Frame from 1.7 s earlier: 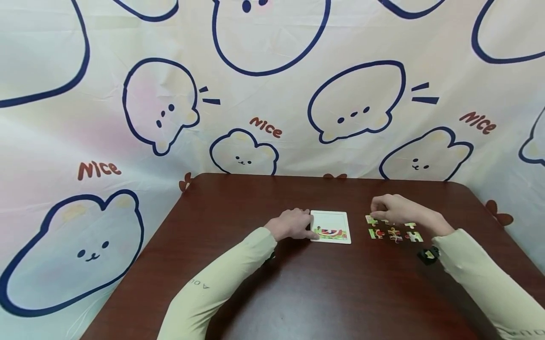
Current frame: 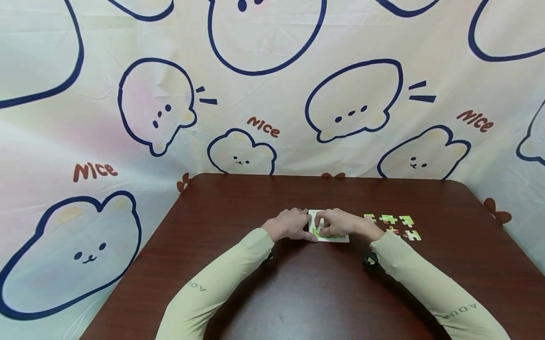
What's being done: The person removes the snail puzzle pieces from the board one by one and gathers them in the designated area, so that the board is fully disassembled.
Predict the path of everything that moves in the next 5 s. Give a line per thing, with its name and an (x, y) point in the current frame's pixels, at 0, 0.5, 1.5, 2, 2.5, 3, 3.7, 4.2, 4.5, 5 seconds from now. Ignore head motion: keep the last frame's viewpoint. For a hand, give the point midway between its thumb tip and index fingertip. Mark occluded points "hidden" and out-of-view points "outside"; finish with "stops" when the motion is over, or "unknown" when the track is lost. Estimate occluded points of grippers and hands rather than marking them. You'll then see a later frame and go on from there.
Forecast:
green corner puzzle piece: (315, 232) (315, 232) (317, 232) (317, 232) (322, 231) (339, 232) (362, 242) (377, 248) (380, 251) (381, 250)
right hand: (313, 232) (313, 231) (312, 225) (311, 227) (317, 228) (335, 229) (358, 239) (371, 244) stops

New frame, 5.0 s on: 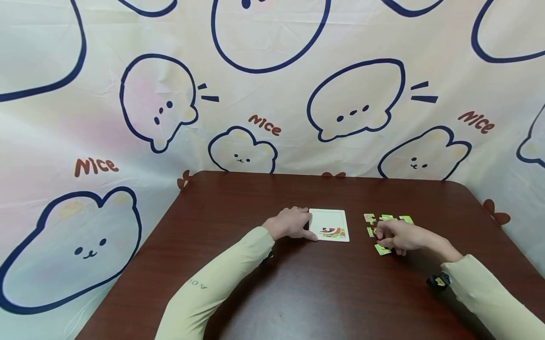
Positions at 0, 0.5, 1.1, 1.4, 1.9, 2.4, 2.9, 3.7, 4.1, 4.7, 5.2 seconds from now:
right hand: (374, 242) (372, 239) (351, 227) (339, 227) (328, 229) (327, 232) (327, 233) (327, 232) (327, 232) (327, 230) (332, 230)

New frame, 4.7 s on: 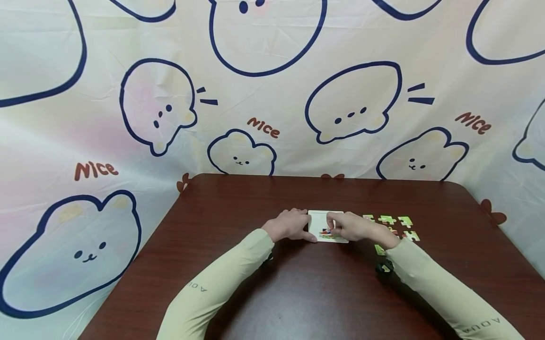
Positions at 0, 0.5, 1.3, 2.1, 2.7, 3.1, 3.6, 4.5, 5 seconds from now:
red and purple striped puzzle piece: (327, 232) (332, 232) (358, 230) (388, 239) (398, 248) stops
right hand: (326, 231) (331, 231) (359, 229) (390, 237) (398, 245) (398, 246) (401, 248) (398, 246) (381, 229)

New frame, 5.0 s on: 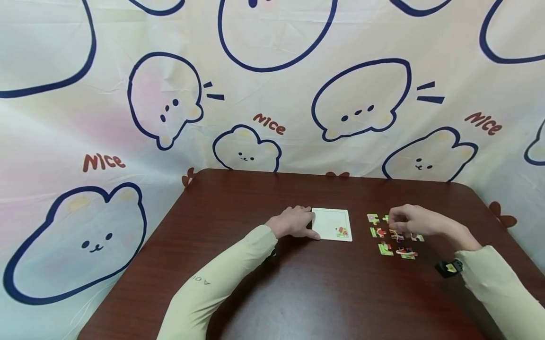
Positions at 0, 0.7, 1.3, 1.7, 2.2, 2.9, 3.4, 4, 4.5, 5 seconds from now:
green and orange corner puzzle piece: (342, 232) (342, 232) (342, 232) (341, 232) (341, 232) (341, 231) (346, 230) (370, 232) (397, 236) (417, 247)
right hand: (386, 228) (354, 225) (340, 228) (336, 231) (335, 231) (335, 229) (340, 226) (364, 226) (390, 231) (411, 242)

